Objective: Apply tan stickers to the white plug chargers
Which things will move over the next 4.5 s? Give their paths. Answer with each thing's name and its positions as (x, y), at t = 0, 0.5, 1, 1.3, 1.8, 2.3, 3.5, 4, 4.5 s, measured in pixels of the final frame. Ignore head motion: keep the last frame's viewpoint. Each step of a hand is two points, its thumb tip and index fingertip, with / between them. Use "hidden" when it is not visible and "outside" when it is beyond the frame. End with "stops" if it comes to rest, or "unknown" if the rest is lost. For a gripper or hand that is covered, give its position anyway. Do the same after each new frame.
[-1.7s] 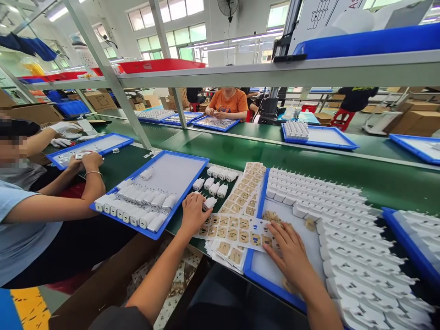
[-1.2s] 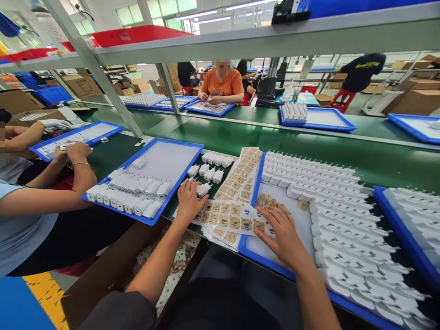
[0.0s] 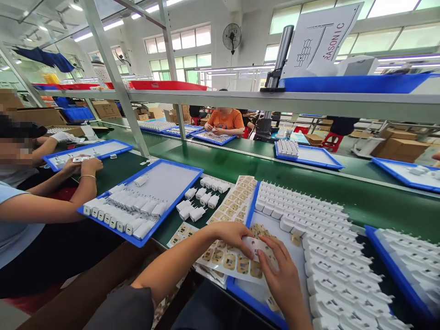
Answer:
sheet of tan stickers: (227, 254) (221, 251) (220, 256) (219, 257) (219, 257) (218, 255) (214, 249) stops
tan sticker: hidden hidden hidden hidden hidden hidden (263, 256) (257, 250) (251, 265)
left hand: (253, 269)/(251, 255) (248, 250)/(250, 246) (247, 247)/(248, 246) (248, 247)/(246, 249) (249, 244)/(240, 246) (249, 243)/(240, 246) (286, 230)/(289, 221) (250, 257)/(245, 239) (252, 263)/(252, 241)
right hand: (261, 251)/(257, 239) (254, 253)/(248, 242) (257, 250)/(253, 242) (253, 252)/(248, 245) (252, 252)/(247, 251) (251, 253)/(246, 250) (269, 256)/(268, 257) (259, 265)/(260, 268) (256, 261)/(257, 264)

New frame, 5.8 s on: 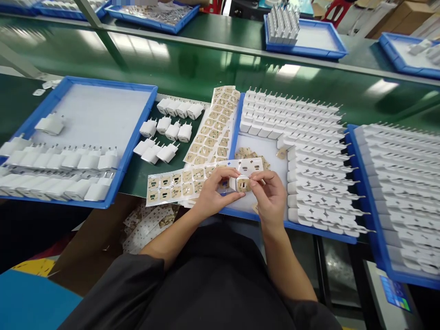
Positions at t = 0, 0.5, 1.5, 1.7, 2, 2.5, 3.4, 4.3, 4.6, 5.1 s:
sheet of tan stickers: (202, 180) (202, 180) (202, 180) (202, 180) (202, 180) (202, 180) (207, 182) (207, 196) (213, 188) (205, 188)
white plug charger: (239, 183) (237, 184) (236, 186) (238, 185) (237, 185) (224, 181) (176, 156) stops
tan sticker: hidden hidden hidden hidden hidden hidden hidden hidden (266, 176) (255, 187)
left hand: (244, 195)/(238, 177) (244, 195)/(237, 179) (243, 196)/(236, 182) (243, 197)/(236, 181) (243, 194)/(235, 178) (227, 190)/(215, 168) (212, 175)/(212, 162) (239, 187)/(236, 175) (235, 179)/(235, 167) (287, 149)/(292, 132)
right hand: (252, 180)/(253, 181) (247, 180)/(252, 178) (245, 183)/(244, 177) (244, 185)/(244, 173) (247, 196)/(245, 196) (246, 180)/(243, 167) (248, 179)/(248, 163) (241, 190)/(236, 191) (265, 184)/(265, 184) (267, 186)/(266, 187)

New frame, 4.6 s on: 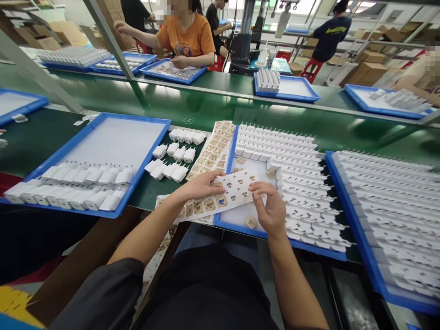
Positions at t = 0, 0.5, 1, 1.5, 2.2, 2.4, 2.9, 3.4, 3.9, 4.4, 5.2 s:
white plug charger: hidden hidden (257, 161) (239, 196) stops
tan sticker: (252, 188) (243, 198) (249, 196) (251, 200) (250, 202) (243, 210) (249, 198) (244, 200) (243, 200) (241, 200) (240, 197)
left hand: (228, 192)/(229, 183) (271, 169)/(274, 156) (257, 171)/(254, 162) (244, 205)/(238, 191) (243, 206)/(238, 191) (244, 207)/(237, 192) (243, 206)/(238, 193) (243, 207)/(240, 194) (243, 208)/(240, 194) (243, 207)/(241, 194) (242, 206)/(235, 197)
right hand: (252, 195)/(251, 195) (253, 197)/(251, 197) (256, 196)/(256, 196) (255, 201)/(255, 204) (254, 196)/(256, 196) (246, 204)/(248, 206) (255, 192)/(256, 194) (251, 197)/(253, 196) (249, 197)/(251, 196) (246, 197)/(249, 196) (241, 201)/(242, 189)

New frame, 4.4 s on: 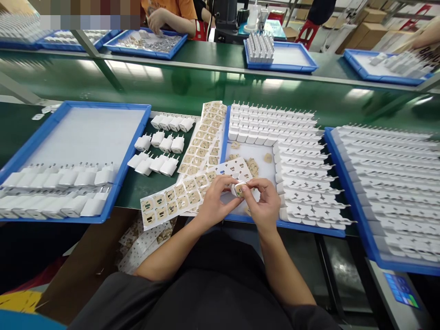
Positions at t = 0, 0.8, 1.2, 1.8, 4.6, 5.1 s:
left hand: (242, 197)/(239, 184) (241, 196)/(233, 187) (243, 203)/(243, 182) (246, 204)/(247, 188) unknown
right hand: (244, 187)/(247, 185) (240, 192)/(239, 179) (243, 187)/(243, 181) (244, 189)/(245, 189) unknown

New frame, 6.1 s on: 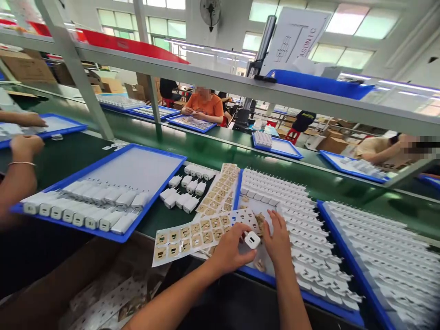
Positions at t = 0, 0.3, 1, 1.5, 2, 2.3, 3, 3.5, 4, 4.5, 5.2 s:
sheet of tan stickers: (205, 234) (205, 234) (210, 232) (211, 232) (230, 240) (229, 245) (224, 235) (224, 233) (223, 232) (230, 230) (227, 230)
white plug charger: (252, 239) (243, 235) (159, 216) stops
left hand: (252, 252)/(251, 232) (243, 246)/(238, 224) (156, 224)/(156, 213) (170, 223)/(168, 212) (228, 227)/(228, 222) (236, 231)/(236, 226) (245, 227)/(244, 223) (246, 219)/(243, 222) (246, 216)/(246, 221) (243, 218)/(244, 221) (245, 192)/(247, 182)
right hand: (264, 220)/(263, 211) (248, 230)/(242, 225) (238, 242)/(233, 227) (238, 236)/(231, 229) (254, 249)/(245, 242) (258, 250)/(247, 237) (251, 223)/(246, 216) (252, 222)/(247, 216) (252, 221)/(247, 216) (270, 218)/(268, 217) (265, 218)/(264, 216)

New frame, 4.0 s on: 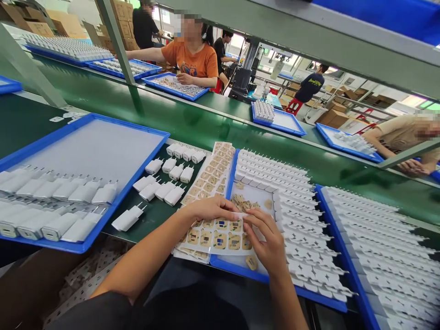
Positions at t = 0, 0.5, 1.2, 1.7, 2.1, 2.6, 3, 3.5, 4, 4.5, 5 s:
white plug charger: hidden hidden hidden (245, 181) (244, 197) (241, 181) (244, 187) (245, 186) (246, 192) stops
tan sticker: hidden hidden (257, 217) (256, 213) (252, 210) (255, 189) (249, 195) stops
left hand: (242, 221)/(242, 223) (237, 218)/(238, 219) (241, 182)/(244, 169) (243, 188)/(245, 174) (244, 206)/(248, 192) (240, 191)/(240, 177) (240, 196)/(248, 181) (244, 198)/(249, 174) (243, 199)/(253, 184) (243, 201)/(250, 186) (242, 202)/(250, 187)
right hand: (249, 224)/(243, 219) (271, 222)/(270, 222) (264, 220)/(263, 217) (261, 220)/(260, 215) (256, 217)/(258, 215) (262, 187)/(264, 188) (257, 192)/(260, 190) stops

